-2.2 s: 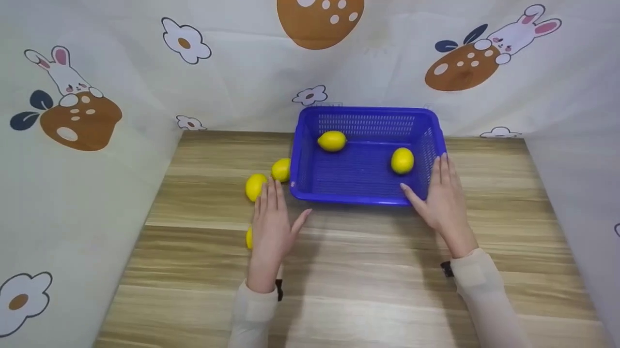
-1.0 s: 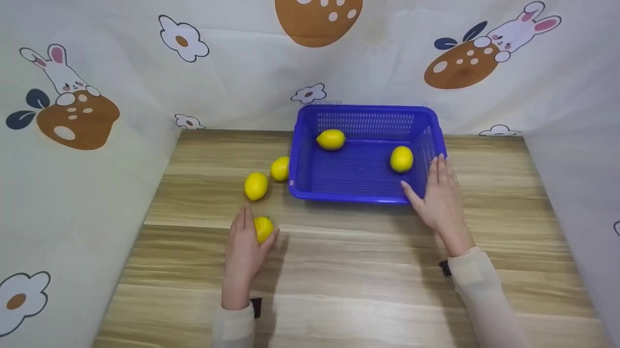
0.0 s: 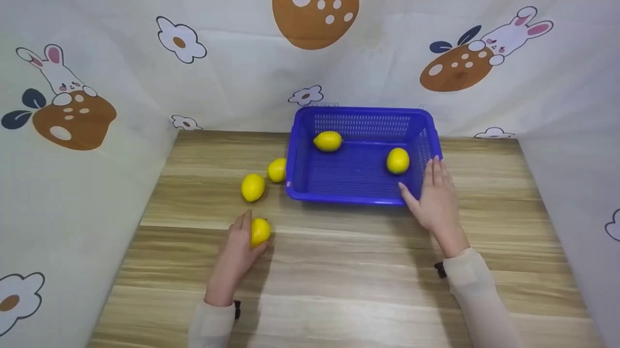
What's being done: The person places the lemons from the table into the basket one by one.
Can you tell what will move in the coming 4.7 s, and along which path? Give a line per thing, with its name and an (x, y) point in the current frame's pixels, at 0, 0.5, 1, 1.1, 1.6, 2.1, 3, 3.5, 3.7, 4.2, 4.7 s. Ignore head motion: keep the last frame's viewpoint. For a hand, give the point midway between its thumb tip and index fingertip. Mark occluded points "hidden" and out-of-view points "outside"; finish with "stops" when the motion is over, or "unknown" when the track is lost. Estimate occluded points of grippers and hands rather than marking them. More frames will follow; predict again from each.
yellow lemon: (259, 231) (259, 232) (260, 231) (261, 230) (266, 226) (271, 222) (278, 210) (284, 204) (285, 202) (289, 194) (292, 190)
left hand: (256, 229) (258, 232) (261, 231) (261, 231) (264, 227) (268, 221) (276, 211) (282, 204) (284, 200) (289, 194) (293, 190)

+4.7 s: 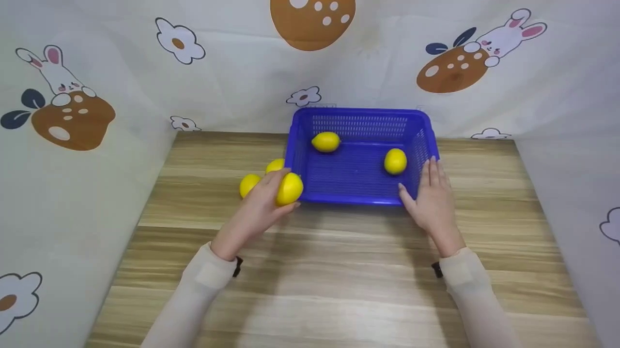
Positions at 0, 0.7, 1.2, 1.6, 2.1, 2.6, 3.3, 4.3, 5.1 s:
yellow lemon: (289, 189) (296, 180) (302, 173) (308, 168) (315, 160) (320, 153) (324, 147) (314, 171) (314, 171)
left hand: (291, 190) (298, 181) (304, 175) (311, 169) (317, 162) (321, 156) (325, 152) (325, 146) (319, 150)

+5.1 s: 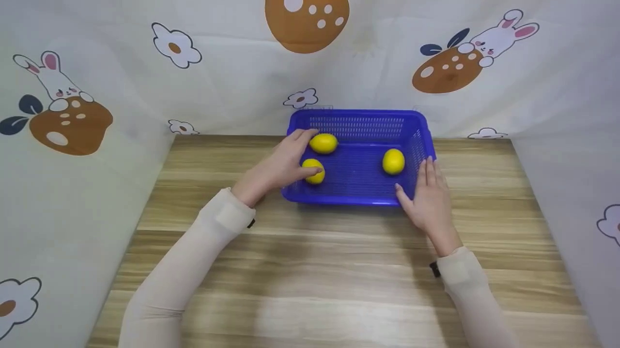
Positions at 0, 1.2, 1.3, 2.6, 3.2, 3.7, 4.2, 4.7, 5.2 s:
left hand: (316, 152) (308, 168) (306, 168) (275, 171) (258, 176) (252, 177) (251, 177) (248, 180) (249, 182)

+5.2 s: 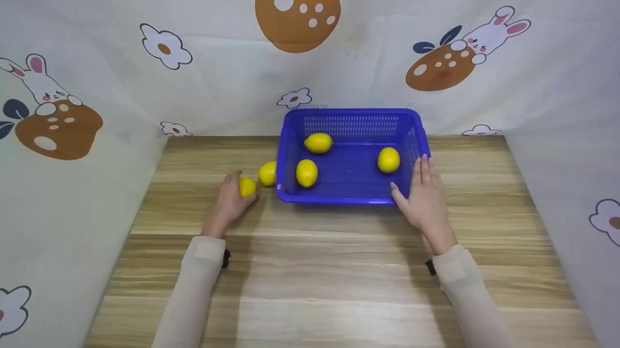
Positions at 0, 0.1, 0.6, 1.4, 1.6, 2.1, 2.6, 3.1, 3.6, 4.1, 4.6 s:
yellow lemon: (246, 188) (246, 187) (247, 188) (247, 188) (247, 187) (245, 183) (241, 178) (242, 172) (244, 167) (245, 160) (252, 157)
left hand: (244, 184) (245, 185) (244, 189) (244, 189) (244, 188) (242, 183) (237, 178) (240, 172) (242, 166) (244, 161) (252, 159)

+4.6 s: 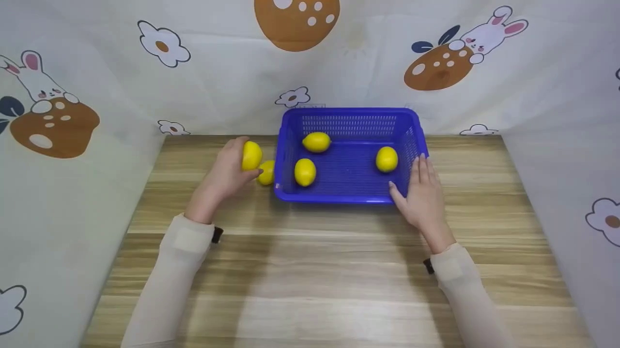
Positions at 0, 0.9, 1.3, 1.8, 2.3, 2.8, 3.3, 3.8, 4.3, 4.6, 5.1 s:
yellow lemon: (251, 156) (273, 150) (286, 150) (298, 148) (309, 148) (321, 147) (333, 146) (343, 144) (347, 146) (333, 180) (333, 180)
left hand: (250, 157) (272, 152) (285, 151) (297, 150) (310, 150) (322, 150) (334, 149) (342, 146) (346, 146) (344, 144) (336, 145)

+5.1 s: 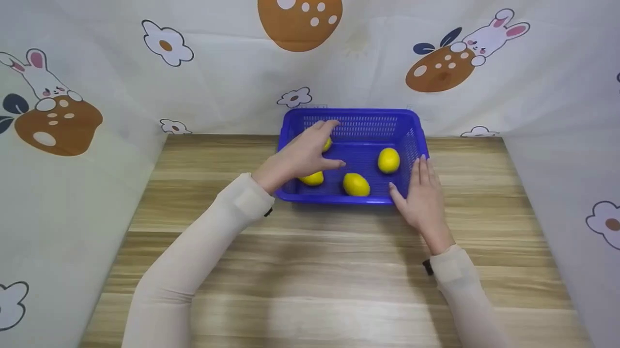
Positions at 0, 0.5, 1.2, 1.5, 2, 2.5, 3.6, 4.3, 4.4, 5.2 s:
left hand: (338, 145) (333, 149) (316, 157) (310, 162) (299, 166) (287, 170) (269, 173) unknown

